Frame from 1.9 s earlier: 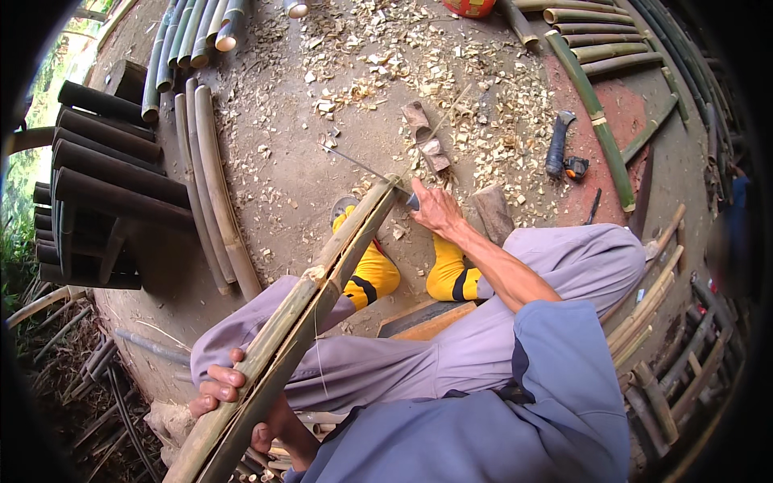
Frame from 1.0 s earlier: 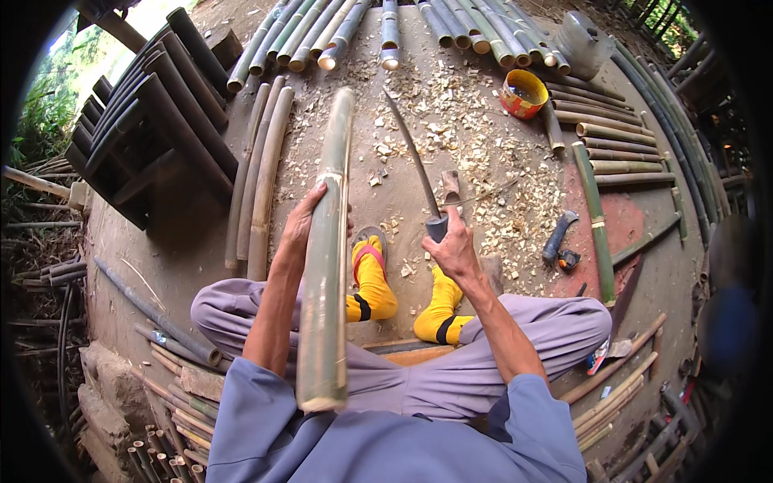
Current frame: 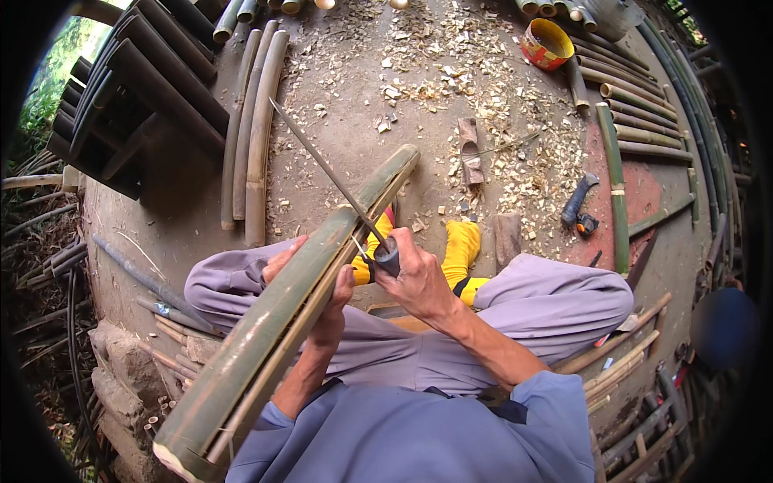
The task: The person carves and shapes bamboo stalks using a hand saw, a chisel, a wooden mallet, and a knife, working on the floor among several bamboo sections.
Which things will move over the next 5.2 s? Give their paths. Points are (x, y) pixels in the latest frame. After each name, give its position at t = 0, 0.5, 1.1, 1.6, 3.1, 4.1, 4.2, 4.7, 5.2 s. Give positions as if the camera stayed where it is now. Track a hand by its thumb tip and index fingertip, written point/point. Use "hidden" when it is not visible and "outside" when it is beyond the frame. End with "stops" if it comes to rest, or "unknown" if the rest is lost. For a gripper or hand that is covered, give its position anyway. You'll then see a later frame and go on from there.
split green bamboo section: (308, 275) (315, 276) (327, 264) (327, 251) (313, 231) (292, 181) (284, 174) (275, 187) (280, 186)
long straight-bladed knife: (344, 193) (334, 192) (376, 198) (377, 169) (403, 143) (611, 244) (590, 256) (578, 249) (572, 255)
left hand: (347, 271)/(310, 244) (350, 280)/(312, 249) (355, 286)/(313, 252) (333, 286)/(301, 251) (274, 286)/(236, 259) (248, 222)/(250, 198) (243, 215)/(242, 191) (235, 224)/(237, 207) (224, 215)/(227, 199)
right hand: (380, 267)/(392, 240) (381, 270)/(390, 243) (395, 246)/(407, 228) (398, 228)/(408, 211) (420, 191)/(432, 178) (577, 269)/(593, 272) (555, 276)/(573, 280) (539, 265)/(560, 257) (484, 152)/(482, 150)

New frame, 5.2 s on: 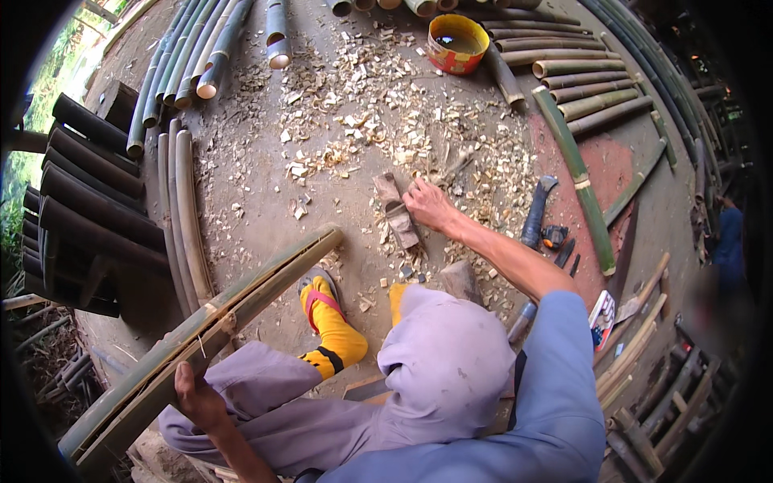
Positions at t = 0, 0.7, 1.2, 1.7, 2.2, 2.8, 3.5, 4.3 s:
split green bamboo section: (211, 324) (206, 319) (82, 239) (359, 239) (347, 261) (363, 263) stops
short curved knife with thick wrapped handle: (537, 211) (537, 211) (537, 211) (537, 211) (540, 210) (416, 309) (371, 307) (373, 306)
notched wooden block: (397, 211) (397, 211) (387, 207) (372, 205) stops
left hand: (174, 367)/(172, 350) (190, 351)/(180, 336) (97, 265)/(87, 214) (354, 254)/(345, 234) (331, 324)/(316, 299) (369, 291)/(345, 273) (363, 301)/(338, 281) (364, 301)/(339, 283)
right hand: (416, 200)/(414, 198) (448, 21)/(446, 16) (392, 246)/(408, 215) (402, 231)/(409, 206) (533, 209)/(551, 191) (415, 305)/(422, 285) (371, 321)/(375, 301) (369, 297)/(371, 292)

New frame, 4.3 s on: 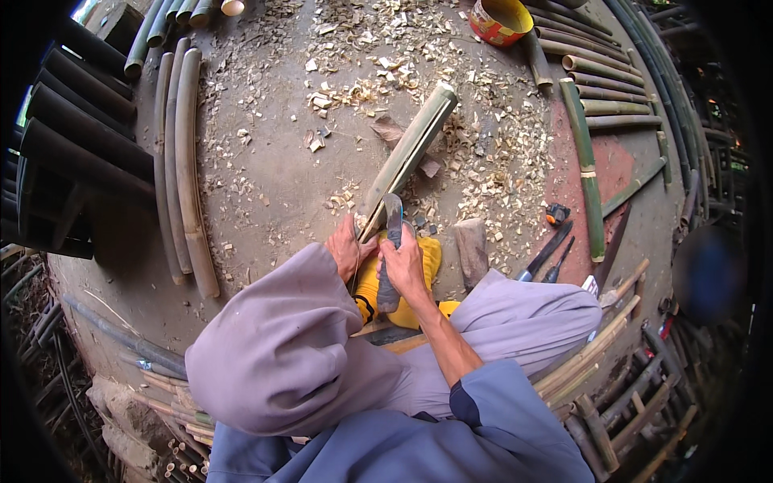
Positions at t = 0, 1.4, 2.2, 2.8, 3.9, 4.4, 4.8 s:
split green bamboo section: (377, 205) (383, 191) (383, 194) (368, 175) (365, 181) (373, 174) (369, 176)
short curved knife with thick wrapped handle: (391, 250) (425, 175) (449, 145) (381, 237) (362, 235) (409, 162) (392, 216)
left hand: (373, 244)/(348, 222) (374, 239)/(350, 220) (380, 234)/(355, 215) (374, 201)/(350, 183) (362, 207)/(349, 185) (374, 213)/(355, 189) (376, 210)/(353, 185)
right hand: (384, 240)/(386, 235) (421, 160)/(424, 157) (441, 130)/(444, 126) (370, 225)/(371, 218) (357, 218)/(361, 217) (402, 146)/(398, 152) (382, 206)/(383, 204)

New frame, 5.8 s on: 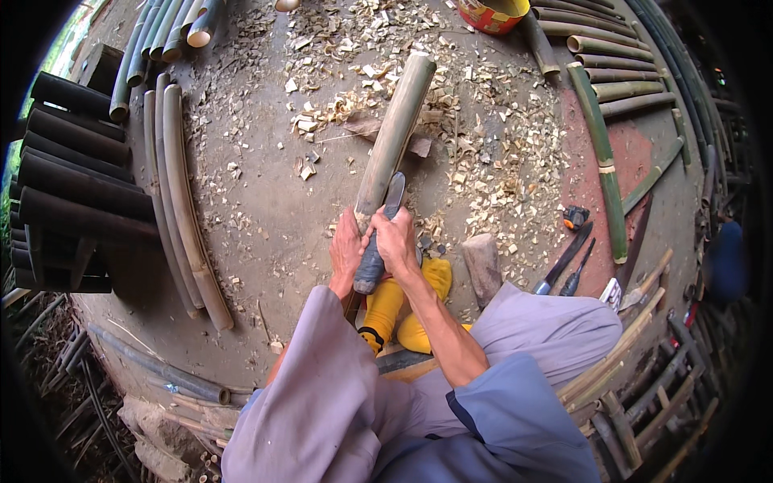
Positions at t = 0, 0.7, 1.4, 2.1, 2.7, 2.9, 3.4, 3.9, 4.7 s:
split green bamboo section: (371, 193) (371, 198) (375, 197) (377, 200) (374, 197) (373, 200) (300, 149) (344, 197) (380, 192)
short curved knife with thick wrapped handle: (380, 234) (405, 177) (425, 147) (485, 74) (416, 125) (417, 124) (478, 173) (473, 200) (405, 246)
left hand: (366, 231)/(347, 209) (378, 237)/(349, 207) (378, 236)/(353, 209) (379, 242)/(351, 213) (378, 238)/(350, 210) (380, 241)/(352, 213) (320, 190)/(297, 174) (341, 202)/(352, 199) (386, 229)/(358, 201)
right hand: (375, 215)/(376, 216) (398, 156)/(399, 158) (418, 126)/(417, 135) (480, 54)/(470, 64) (413, 112)/(408, 117) (412, 107)/(407, 114) (467, 160)/(469, 149) (463, 196)/(467, 184) (398, 241)/(400, 224)

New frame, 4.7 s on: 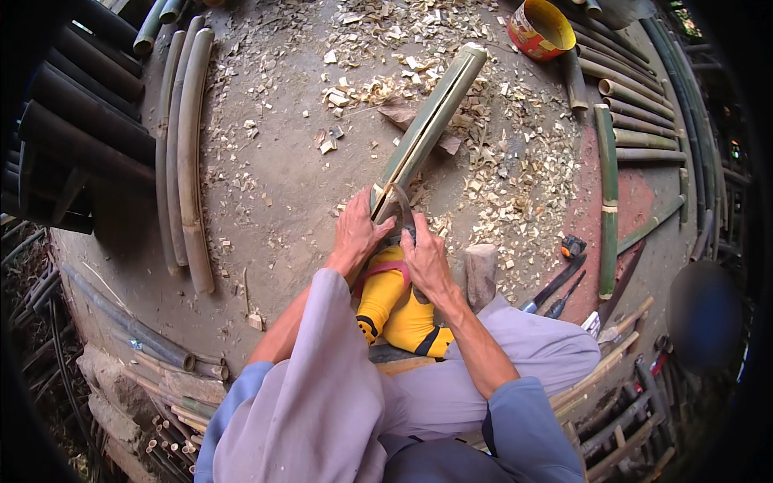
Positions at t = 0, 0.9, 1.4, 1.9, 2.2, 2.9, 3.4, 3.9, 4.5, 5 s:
short curved knife with thick wrapped handle: (411, 239) (387, 233) (402, 227) (407, 208) (498, 98) (413, 202) (425, 176) (440, 150) (469, 105) (393, 249)
right hand: (405, 233)/(409, 217) (385, 209)/(391, 201) (399, 202)/(400, 198) (407, 182)/(410, 177) (490, 69)/(485, 73) (410, 178)/(413, 177) (426, 157)/(425, 157) (440, 127)/(437, 126) (469, 83)/(467, 84) (389, 232)/(390, 226)

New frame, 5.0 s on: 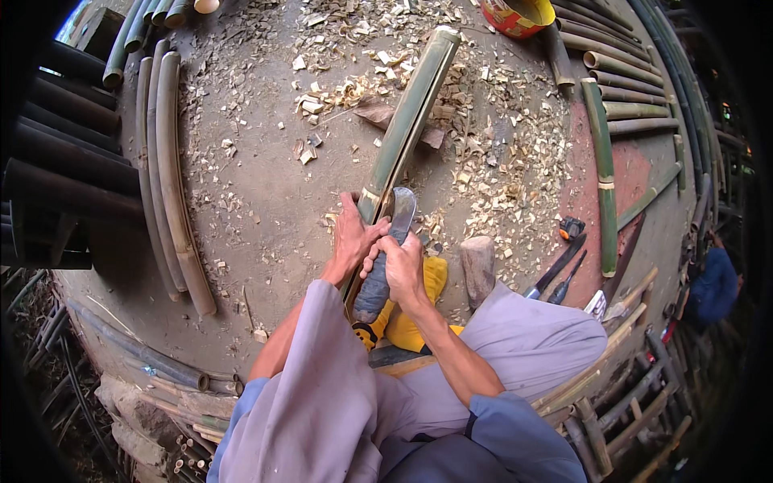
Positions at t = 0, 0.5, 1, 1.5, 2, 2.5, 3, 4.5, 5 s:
split green bamboo section: (380, 184) (380, 186) (381, 182) (377, 183) (376, 187) (378, 188) (378, 189) (360, 182) (295, 162)
short curved knife with thick wrapped handle: (386, 254) (369, 250) (390, 226) (384, 237) (408, 166) (425, 133) (443, 102) (569, 200) (582, 209)
left hand: (387, 217)/(357, 196) (381, 211)/(363, 202) (348, 187)/(366, 199) (351, 194)/(361, 199) (385, 222)/(356, 196) (385, 221)/(358, 198) (385, 220)/(356, 197) (353, 225)/(332, 192) (333, 231)/(278, 180)
right hand: (380, 237)/(380, 231) (370, 226)/(370, 225) (382, 196)/(381, 206) (382, 211)/(382, 214) (411, 139)/(407, 145) (420, 115)/(420, 118) (435, 84)/(432, 85) (556, 178)/(573, 175) (460, 181)/(449, 174)

